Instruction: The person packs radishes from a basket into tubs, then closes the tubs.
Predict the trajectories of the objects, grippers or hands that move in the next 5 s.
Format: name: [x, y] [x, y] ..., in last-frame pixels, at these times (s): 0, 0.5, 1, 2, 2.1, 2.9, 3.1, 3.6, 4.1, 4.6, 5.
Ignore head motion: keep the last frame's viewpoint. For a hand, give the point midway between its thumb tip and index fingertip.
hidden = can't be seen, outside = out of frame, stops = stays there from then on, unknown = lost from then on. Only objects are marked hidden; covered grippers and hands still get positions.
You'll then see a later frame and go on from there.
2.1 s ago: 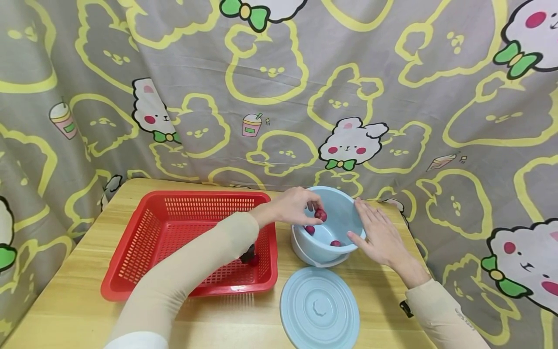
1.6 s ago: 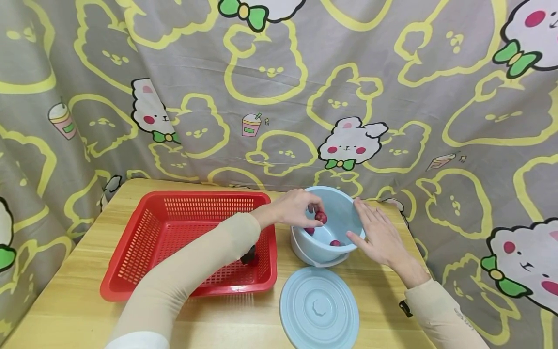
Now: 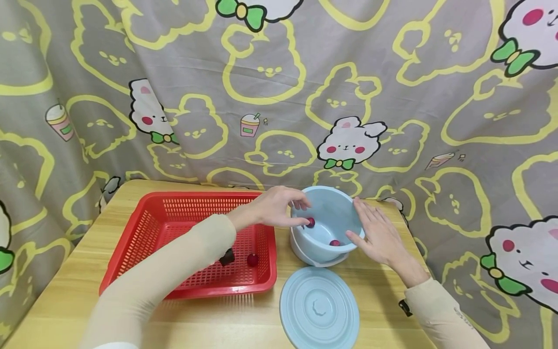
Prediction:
small red radish: [253, 260] [253, 260] [253, 260] [253, 260] [253, 260] [253, 260] [252, 259] [252, 259] [252, 259] [251, 255] [248, 249]
left hand: [309, 217] [295, 215] [278, 222] [252, 239] [251, 241] [251, 257] [251, 259] [252, 263] [252, 265] [250, 261] [248, 254]

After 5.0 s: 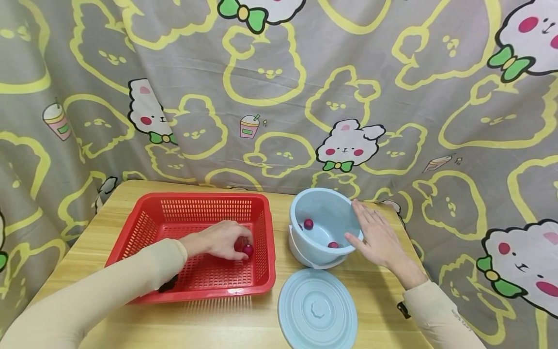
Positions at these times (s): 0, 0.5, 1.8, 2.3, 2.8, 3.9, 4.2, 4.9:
small red radish: [248, 250] [250, 240] [276, 213] [289, 205] [305, 203] [321, 215] [322, 217] [320, 226]
left hand: [247, 255] [250, 245] [277, 216] [291, 209] [307, 206] [323, 220] stops

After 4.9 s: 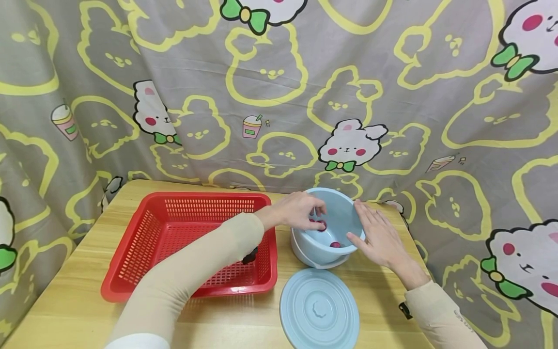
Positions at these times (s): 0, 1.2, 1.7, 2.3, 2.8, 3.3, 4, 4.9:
left hand: [325, 223] [324, 233] [317, 258] [315, 310] [311, 330] [297, 324] [302, 328] [303, 330]
right hand: [354, 219] [353, 219] [359, 234] [362, 285] [348, 312] [345, 321] [346, 323] [349, 328]

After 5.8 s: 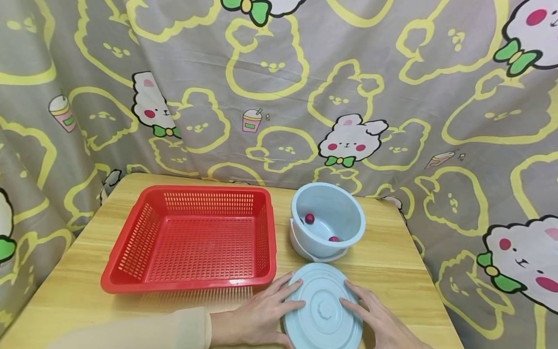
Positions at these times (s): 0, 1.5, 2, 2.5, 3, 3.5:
light blue round tub lid: [323, 309] [325, 274] [326, 251] [328, 236] [331, 222] [332, 217]
left hand: [302, 331] [295, 293] [297, 266] [300, 247] [305, 230] [308, 225]
right hand: [348, 335] [351, 295] [352, 272] [352, 256] [355, 241] [354, 234]

